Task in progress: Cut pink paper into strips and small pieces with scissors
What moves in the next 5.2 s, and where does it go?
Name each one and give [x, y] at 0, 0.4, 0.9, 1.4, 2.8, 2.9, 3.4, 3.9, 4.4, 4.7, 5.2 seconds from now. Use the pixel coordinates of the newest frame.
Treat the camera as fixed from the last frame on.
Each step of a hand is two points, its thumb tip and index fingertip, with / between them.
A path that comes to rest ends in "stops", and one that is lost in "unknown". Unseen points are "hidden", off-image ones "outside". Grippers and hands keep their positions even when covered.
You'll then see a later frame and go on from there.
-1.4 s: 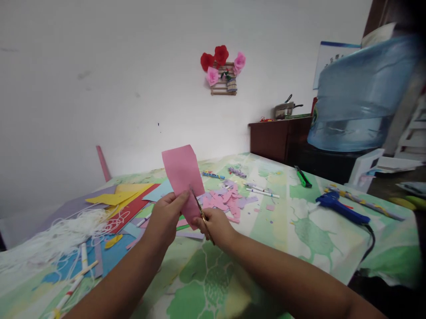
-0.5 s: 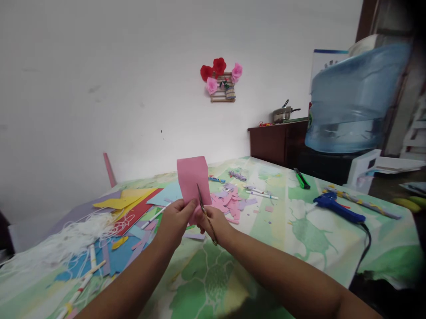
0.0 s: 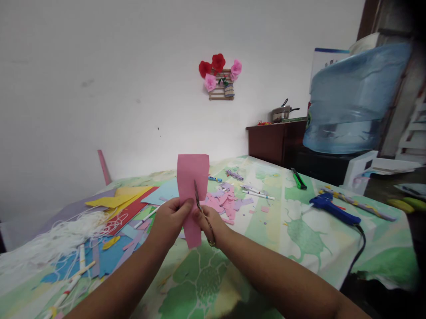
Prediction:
gold-handled scissors: [200, 209] [200, 210] [202, 211] [202, 210] [220, 191] [221, 190] [220, 196] [217, 199] stops
pink paper sheet: [192, 189] [193, 188] [190, 189] [190, 188] [189, 194] [193, 197] [196, 203] [201, 202] [192, 207] stops
left hand: [193, 201]/[194, 208] [195, 203]/[196, 212] [198, 203]/[197, 213] [197, 204]/[198, 215] [186, 200]/[189, 206] [191, 203]/[194, 209] [191, 212]/[191, 206] [199, 221]/[206, 208] [192, 212]/[197, 210] unknown
right hand: [191, 212]/[194, 222] [189, 214]/[196, 220] [188, 214]/[196, 221] [189, 214]/[199, 224] [205, 197]/[205, 197] [205, 198]/[206, 198] [207, 203]/[211, 206] [204, 209]/[209, 211] [208, 200]/[209, 209] [201, 208]/[205, 205] [203, 209]/[205, 211]

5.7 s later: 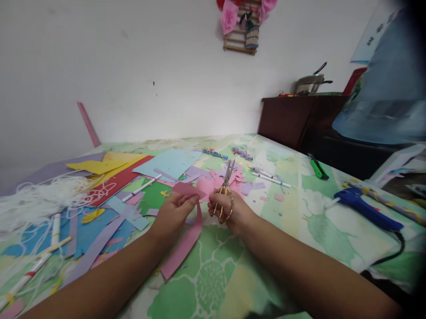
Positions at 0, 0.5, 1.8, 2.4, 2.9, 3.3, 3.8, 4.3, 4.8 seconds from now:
gold-handled scissors: [225, 185] [225, 186] [211, 198] [210, 197] [211, 196] [211, 196] [210, 197] [210, 196] [219, 183]
pink paper sheet: [195, 194] [194, 195] [175, 190] [178, 193] [179, 197] [179, 199] [182, 199] [179, 198] [198, 198]
left hand: [198, 198]/[200, 196] [197, 194]/[200, 195] [179, 180]/[180, 183] [182, 183]/[181, 184] [183, 185]/[181, 186] [182, 186]/[180, 185] [184, 187]/[184, 187] [181, 186]/[179, 186] [195, 196]/[199, 195]
right hand: [211, 198]/[213, 198] [210, 197]/[215, 199] [210, 207]/[223, 207] [208, 207]/[223, 206] [212, 204]/[223, 202] [214, 204]/[224, 202] [207, 210]/[223, 203] [208, 208]/[225, 205] [206, 194]/[209, 195]

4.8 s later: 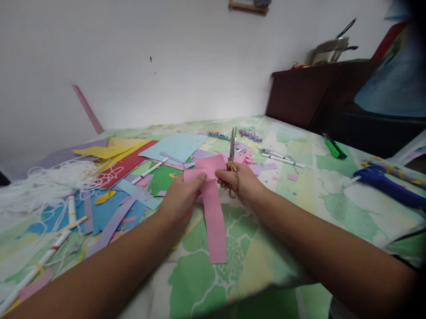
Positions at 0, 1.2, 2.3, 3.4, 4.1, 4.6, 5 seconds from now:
gold-handled scissors: [231, 161] [228, 165] [250, 154] [233, 156] [215, 185] [217, 177] [212, 185]
pink paper sheet: [210, 177] [213, 170] [225, 164] [254, 164] stops
small pink paper rectangle: hidden hidden [195, 167] [214, 185] [197, 178] [193, 163] [183, 158]
left hand: [207, 174]/[210, 173] [203, 175]/[210, 173] [197, 166]/[202, 164] [222, 182]/[221, 194] [202, 165]/[208, 174] [200, 159]/[205, 166] [191, 151]/[192, 155]
right hand: [218, 172]/[220, 175] [215, 170]/[216, 177] [235, 157]/[238, 159] [221, 167]/[224, 171] [206, 191]/[217, 192] [208, 188]/[218, 194] [205, 195]/[215, 199]

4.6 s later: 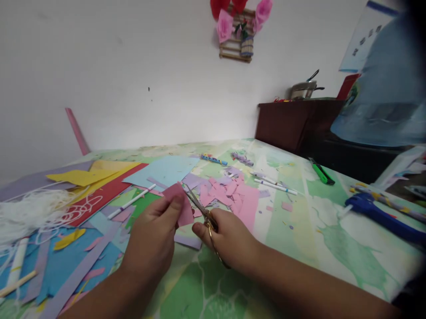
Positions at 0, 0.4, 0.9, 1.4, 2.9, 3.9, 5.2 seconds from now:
gold-handled scissors: [206, 215] [201, 226] [206, 213] [211, 215] [202, 226] [199, 225] [200, 230]
small pink paper rectangle: [178, 204] [168, 197] [171, 192] [171, 190] [175, 194] [178, 190] [178, 189]
left hand: [187, 198]/[192, 207] [178, 189]/[179, 193] [181, 193]/[181, 192] [178, 188]/[175, 185] [190, 196]/[190, 203] [187, 196]/[180, 212] [190, 195]/[186, 207]
right hand: [195, 231]/[207, 236] [191, 241]/[204, 243] [197, 231]/[208, 237] [198, 227]/[208, 236] [189, 236]/[194, 243] [186, 235]/[192, 249] [184, 245]/[196, 254]

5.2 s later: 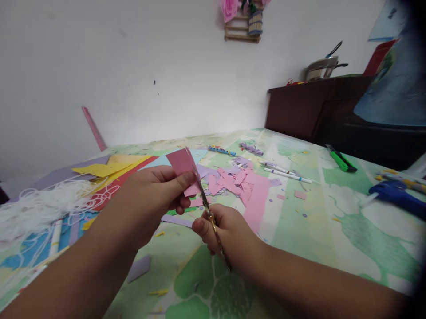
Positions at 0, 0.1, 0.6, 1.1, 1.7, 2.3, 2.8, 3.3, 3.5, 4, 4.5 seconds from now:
gold-handled scissors: [208, 211] [209, 210] [209, 210] [211, 208] [225, 187] [233, 186] [230, 190] [228, 189] [219, 200] [219, 203] [217, 213]
small pink paper rectangle: [184, 170] [184, 169] [185, 172] [190, 176] [184, 171] [206, 208] [206, 218] [201, 216] [195, 214] [198, 206] [188, 208]
left hand: [197, 176]/[193, 188] [197, 175]/[192, 190] [196, 176]/[190, 192] [201, 180]/[192, 199] [197, 172]/[193, 185] [216, 209]/[216, 214] [216, 217]/[215, 228] [213, 211]/[208, 213] [208, 210]/[205, 206] [200, 202]/[200, 204] [199, 212]/[203, 217]
right hand: [193, 222]/[206, 233] [193, 222]/[205, 232] [190, 226]/[204, 232] [194, 222]/[207, 232] [218, 190]/[214, 207] [213, 196]/[218, 199] [213, 204]/[217, 203] [218, 195]/[228, 201] [212, 212]/[226, 208] [216, 224]/[228, 213] [212, 237]/[226, 224]

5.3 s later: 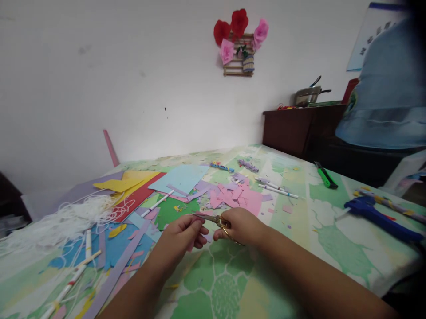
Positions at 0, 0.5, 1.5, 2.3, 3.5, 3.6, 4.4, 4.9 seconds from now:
gold-handled scissors: [217, 220] [216, 224] [217, 225] [215, 225] [216, 225] [217, 224] [217, 230] [215, 224]
left hand: [204, 219]/[207, 228] [202, 221]/[204, 228] [200, 219]/[202, 226] [200, 221]/[201, 233] [203, 224]/[204, 231] [202, 223]/[203, 232] [200, 226]/[201, 236] [199, 223]/[201, 229]
right hand: [213, 239]/[226, 231] [213, 242]/[222, 237] [212, 243]/[224, 235] [211, 246]/[224, 237] [211, 244]/[223, 235] [211, 243]/[223, 234] [210, 250]/[222, 241] [210, 243]/[222, 236]

